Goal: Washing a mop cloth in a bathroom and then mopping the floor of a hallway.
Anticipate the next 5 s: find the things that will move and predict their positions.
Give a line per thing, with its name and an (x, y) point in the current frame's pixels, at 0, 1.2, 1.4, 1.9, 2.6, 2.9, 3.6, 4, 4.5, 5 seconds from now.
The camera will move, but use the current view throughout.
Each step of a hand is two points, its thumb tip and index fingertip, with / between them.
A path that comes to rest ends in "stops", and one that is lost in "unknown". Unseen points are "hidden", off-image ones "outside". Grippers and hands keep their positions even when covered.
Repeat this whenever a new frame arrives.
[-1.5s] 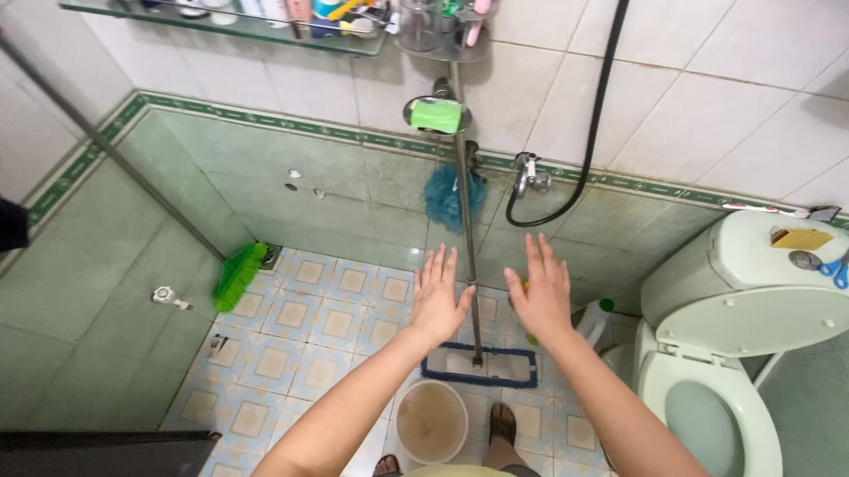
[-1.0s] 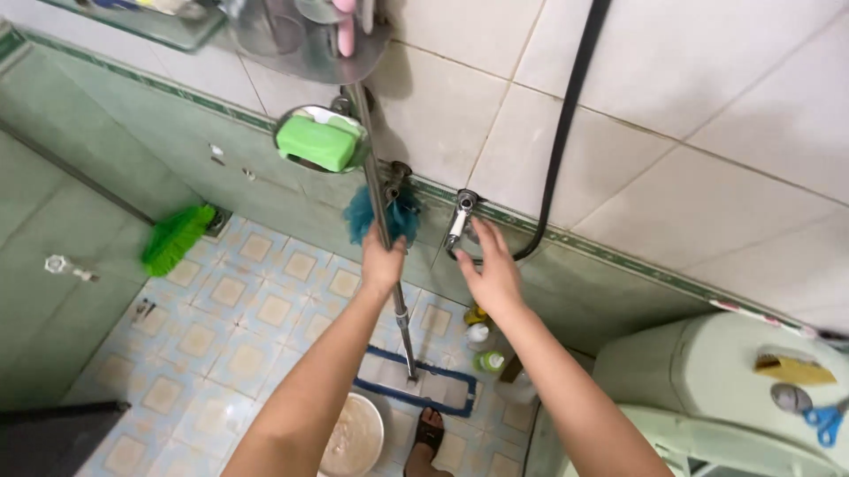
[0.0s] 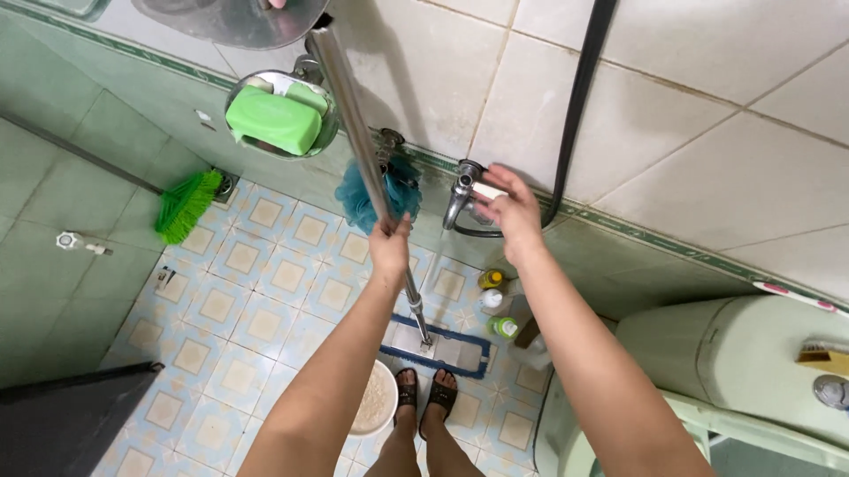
flat mop with steel handle: (403, 265) (397, 231) (395, 253) (406, 294) (437, 306) (432, 309) (380, 279) (386, 284) (391, 312) (338, 374)
blue mop cloth: (431, 347) (424, 271) (434, 274) (447, 306) (461, 336) (457, 358) (451, 303) (435, 275) (425, 280) (406, 347)
white tap lever: (488, 191) (495, 192) (497, 190) (500, 194) (499, 195) (500, 194) (499, 194) (499, 197) (468, 210) (473, 211)
left hand: (408, 216)/(400, 231) (416, 207)/(409, 223) (412, 236)/(403, 257) (411, 270)/(409, 277) (446, 286)/(444, 302) (443, 287)/(443, 301) (360, 239)/(373, 259) (381, 262)/(383, 277) (387, 293)/(395, 311) (303, 343)/(326, 357)
right hand: (493, 205)/(491, 167) (513, 196)/(508, 185) (514, 194)/(509, 183) (517, 201)/(509, 189) (518, 203)/(508, 192) (517, 203)/(507, 191) (518, 203)/(507, 190) (518, 206)/(509, 193) (470, 226)/(463, 213) (400, 352)/(391, 325)

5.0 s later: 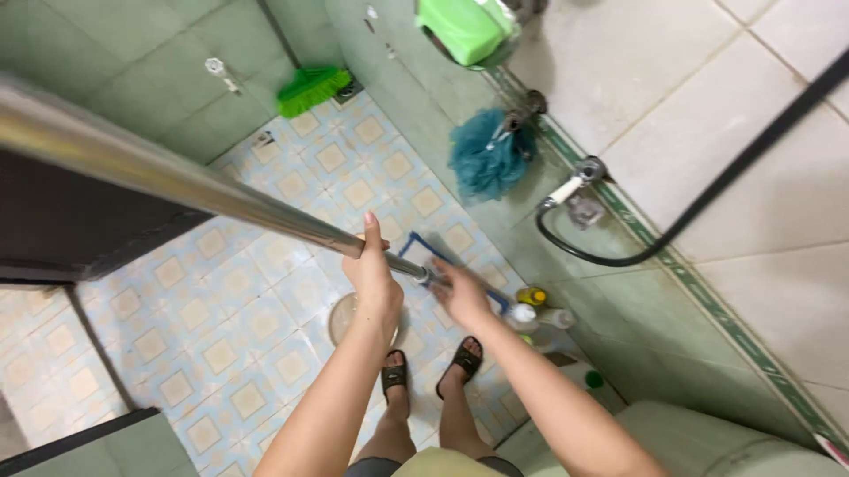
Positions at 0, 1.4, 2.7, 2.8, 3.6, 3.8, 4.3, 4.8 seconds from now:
flat mop with steel handle: (382, 257) (264, 280) (183, 270) (199, 274) (136, 414) outside outside outside
blue mop cloth: (448, 269) (376, 320) (440, 304) (441, 305) (463, 318) stops
left hand: (368, 217)/(377, 241) (328, 270)/(339, 298) (267, 240)/(282, 271) (280, 242)/(290, 269) (158, 383)/(164, 393) (95, 462)/(116, 456) outside outside
right hand: (432, 282)/(436, 257) (414, 323)/(422, 290) (438, 308)/(464, 273) (444, 304)/(468, 268) (141, 433)/(118, 404) outside outside outside

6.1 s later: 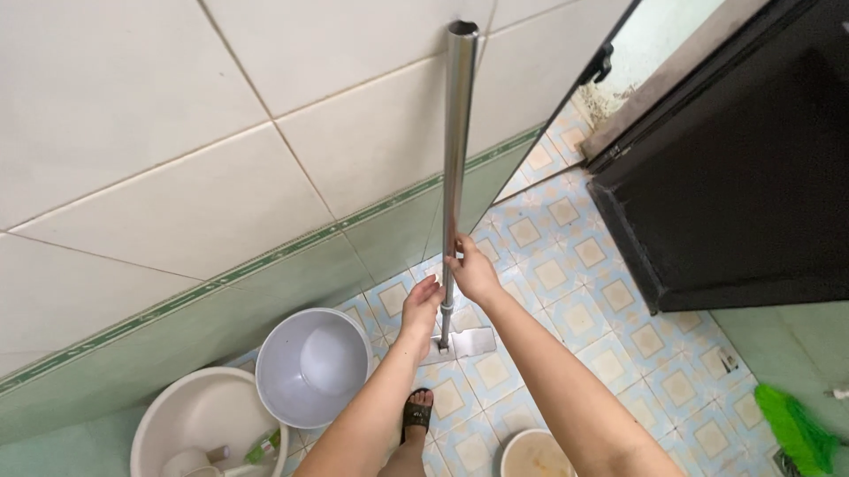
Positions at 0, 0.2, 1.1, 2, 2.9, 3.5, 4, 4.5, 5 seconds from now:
flat mop with steel handle: (448, 289) outside stops
left hand: (442, 289)/(435, 276) (448, 308)/(443, 296) outside outside outside outside outside outside outside
right hand: (448, 257)/(456, 235) (473, 282)/(482, 258) outside outside outside outside outside outside outside

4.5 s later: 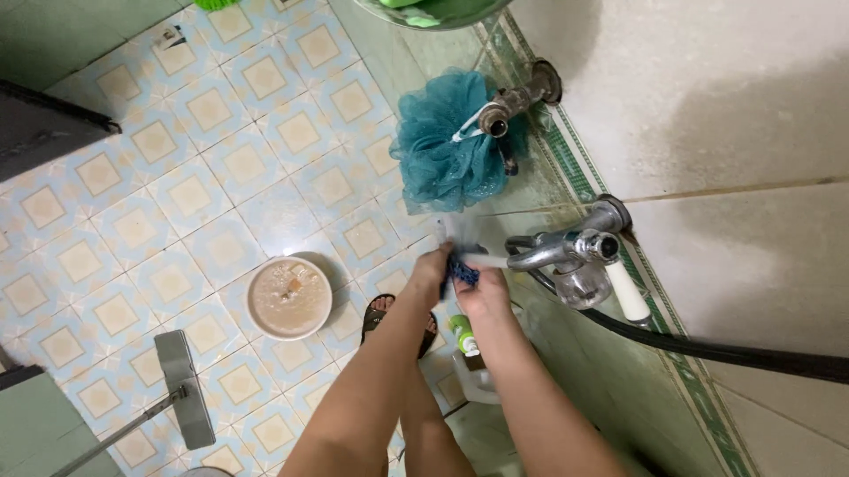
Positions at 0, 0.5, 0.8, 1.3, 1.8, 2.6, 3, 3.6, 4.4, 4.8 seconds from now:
blue mop cloth: (460, 268) (450, 243) (424, 232) (462, 274) (459, 292) (455, 286) (457, 280) (460, 256) (465, 262) (443, 243)
left hand: (450, 243)/(449, 257) (473, 247)/(461, 235) (459, 251)/(450, 231) (463, 239)/(467, 246) (444, 283)/(448, 280) (457, 278)/(461, 279) (447, 242)/(463, 255) (453, 246)/(460, 245) (462, 232)/(469, 236) (427, 239)/(429, 236)
right hand: (472, 254)/(475, 247) (484, 243)/(464, 246) (473, 238)/(458, 241) (472, 274)/(474, 273) (461, 261)/(451, 268) (465, 251)/(457, 256) (470, 280)/(469, 272) (485, 270)/(458, 266) (488, 261)/(481, 254) (477, 253)/(470, 239)

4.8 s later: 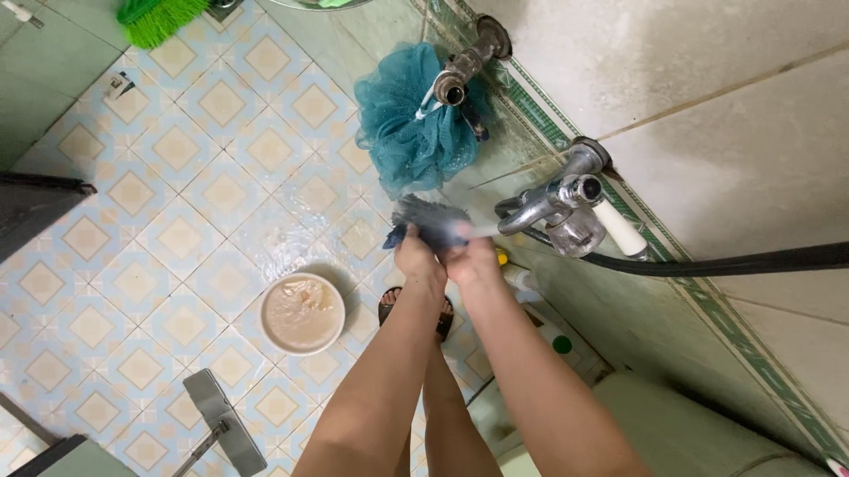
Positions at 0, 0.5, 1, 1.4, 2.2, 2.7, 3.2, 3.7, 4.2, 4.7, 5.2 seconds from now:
blue mop cloth: (430, 225) (484, 250) (436, 243) (413, 231) (429, 227) (469, 248) (467, 260) (455, 280) (474, 268) (457, 270) (478, 265)
left hand: (412, 225)/(414, 222) (447, 216)/(463, 213) (421, 243)/(419, 235) (400, 234)/(392, 232) (462, 241)/(447, 247) (465, 220)/(473, 223) (450, 231)/(452, 236) (435, 224)/(458, 251) (464, 250)/(471, 245) (420, 238)/(434, 255) (453, 218)/(459, 226)
right hand: (465, 228)/(454, 215) (494, 266)/(489, 254) (479, 236)/(471, 226) (465, 237)/(465, 227) (458, 216)/(442, 226) (464, 245)/(467, 246) (493, 232)/(469, 243) (475, 252)/(464, 250) (505, 237)/(476, 246) (467, 260)/(447, 254) (482, 267)/(475, 264)

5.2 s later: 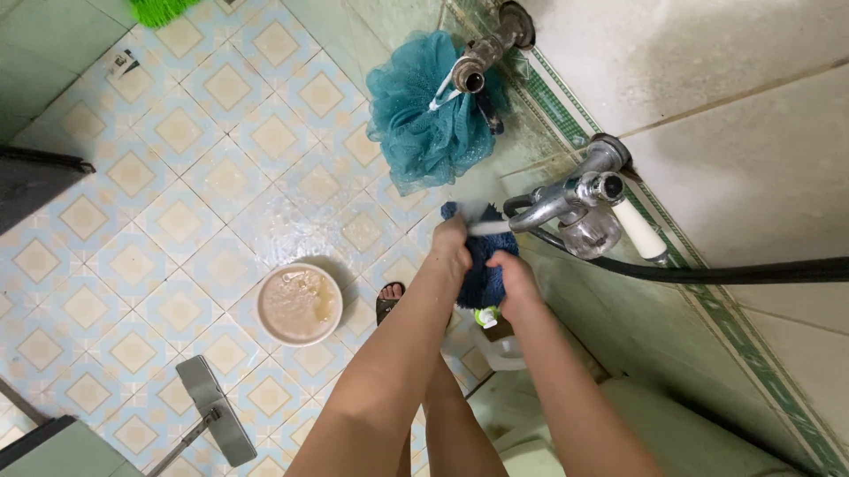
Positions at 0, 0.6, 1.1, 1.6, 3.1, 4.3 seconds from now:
blue mop cloth: (484, 258) (448, 232) (464, 231) (487, 248) (479, 274) (471, 261)
left hand: (461, 211)/(467, 219) (465, 237)/(458, 234) (441, 209)/(459, 224) (478, 202)/(476, 203) (473, 256)/(478, 252) (458, 242)/(480, 243)
right hand: (489, 260)/(482, 257) (476, 229)/(459, 231) (474, 233)/(474, 224) (502, 266)/(498, 254) (492, 216)/(466, 230) (633, 321)/(638, 287)

